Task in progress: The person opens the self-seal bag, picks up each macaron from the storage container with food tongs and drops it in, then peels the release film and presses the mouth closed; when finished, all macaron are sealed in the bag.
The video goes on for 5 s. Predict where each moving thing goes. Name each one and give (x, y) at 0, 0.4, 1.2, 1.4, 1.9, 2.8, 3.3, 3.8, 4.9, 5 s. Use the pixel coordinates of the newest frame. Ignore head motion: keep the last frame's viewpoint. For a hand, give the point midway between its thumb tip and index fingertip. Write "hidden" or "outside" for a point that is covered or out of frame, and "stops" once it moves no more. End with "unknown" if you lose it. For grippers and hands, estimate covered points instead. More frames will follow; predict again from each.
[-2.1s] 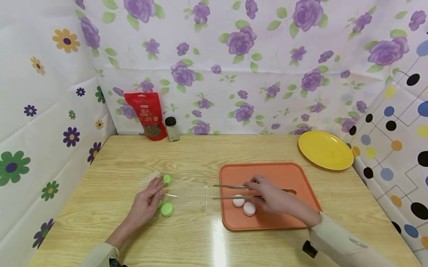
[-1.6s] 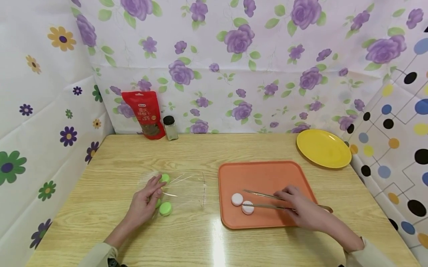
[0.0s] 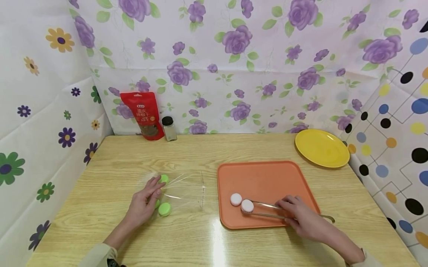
metal food tongs: (288, 214) (272, 203) (235, 191) (224, 190) (207, 190) (200, 191) (202, 190) (204, 190) (229, 190) (237, 190)
pale pink macaron: (247, 206) (231, 197) (196, 191) (186, 192) (171, 194) (165, 196) stops
right hand: (274, 210) (259, 202) (224, 189) (214, 188) (199, 189) (192, 191) (194, 189) (197, 190) (221, 188) (227, 188)

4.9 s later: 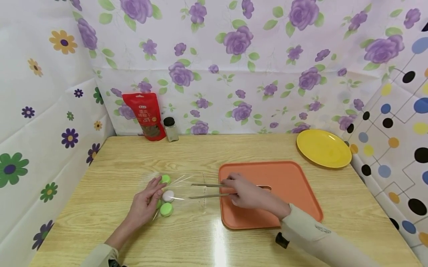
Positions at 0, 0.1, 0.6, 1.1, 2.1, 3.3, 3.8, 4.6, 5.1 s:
metal food tongs: (230, 190) (238, 190) (271, 200) (279, 204) (277, 205) (252, 194) (237, 191) (211, 186) (208, 187)
pale pink macaron: (235, 202) (235, 202) (235, 202) (235, 202) (237, 199) (213, 192) (198, 191) (176, 184) (172, 185)
right hand: (222, 188) (229, 188) (258, 198) (265, 201) (264, 202) (240, 193) (225, 189) (202, 184) (199, 184)

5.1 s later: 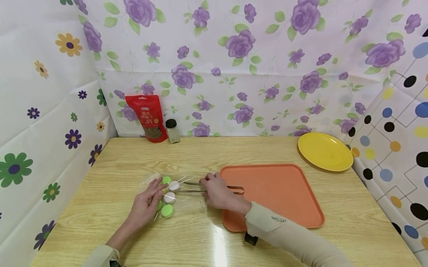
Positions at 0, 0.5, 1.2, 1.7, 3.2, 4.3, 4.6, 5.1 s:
metal food tongs: (209, 188) (210, 188) (215, 190) (233, 192) (316, 199) (339, 207) stops
right hand: (200, 186) (200, 187) (205, 187) (223, 190) (305, 190) (329, 196) stops

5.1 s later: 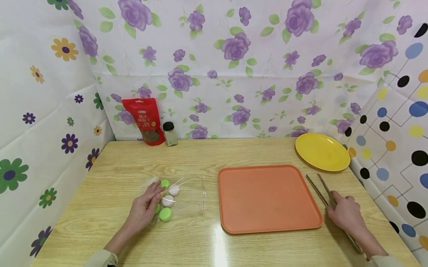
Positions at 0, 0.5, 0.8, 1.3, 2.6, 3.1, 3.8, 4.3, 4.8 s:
pale pink macaron: (168, 201) (168, 201) (168, 201) (168, 201) (168, 201) (171, 199) (192, 190) (219, 195) (237, 215)
pale pink macaron: (174, 190) (174, 190) (174, 190) (174, 190) (174, 190) (174, 188) (182, 188) (206, 193) (223, 214)
clear self-seal bag: (181, 197) (181, 197) (181, 197) (181, 197) (180, 197) (182, 194) (190, 188) (212, 182) (232, 198)
left hand: (162, 191) (162, 190) (161, 191) (162, 190) (187, 171) (183, 170) (163, 163) (173, 170) (190, 185)
right hand: (324, 196) (302, 195) (247, 220) (185, 223) (181, 218) (188, 211) (214, 175) (241, 160) (262, 175)

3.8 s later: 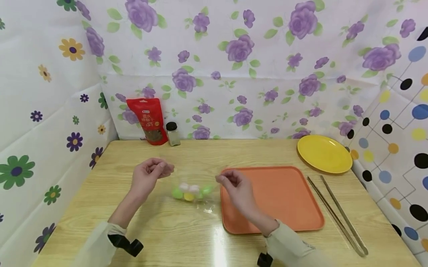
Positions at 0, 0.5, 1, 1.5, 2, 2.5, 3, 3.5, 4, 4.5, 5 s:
pale pink macaron: (195, 189) (222, 194) (240, 214) (254, 262) (251, 259) (250, 262) (252, 260) (252, 262) (252, 263) (253, 263) (251, 259)
pale pink macaron: (185, 188) (209, 192) (226, 213) (239, 260) stops
clear self-seal bag: (193, 187) (215, 181) (235, 198) (247, 232) (245, 231) (249, 232) (250, 232) (250, 233) (250, 234) (250, 234) (245, 234)
left hand: (166, 162) (176, 169) (194, 184) (208, 218) (211, 215) (211, 216) (214, 217) (213, 218) (214, 220) (214, 221) (211, 215)
right hand: (216, 175) (244, 160) (265, 174) (276, 213) (253, 211) (212, 205) (215, 207) (214, 210) (215, 212) (219, 210) (246, 182)

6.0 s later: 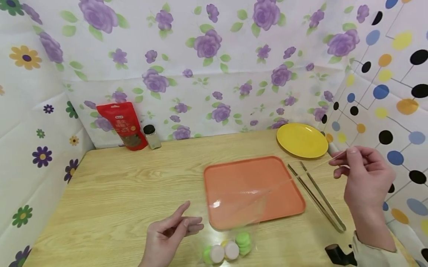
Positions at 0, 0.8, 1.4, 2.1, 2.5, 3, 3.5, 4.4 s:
thin clear release film strip: (294, 177) (317, 213) (312, 213) hidden hidden hidden hidden hidden
left hand: (187, 210) (188, 210) (187, 209) (184, 204) (186, 202) (184, 199) (183, 200) (181, 204)
right hand: (340, 148) (308, 178) (299, 173) (251, 188) (254, 189) (252, 188) (252, 188) (255, 197)

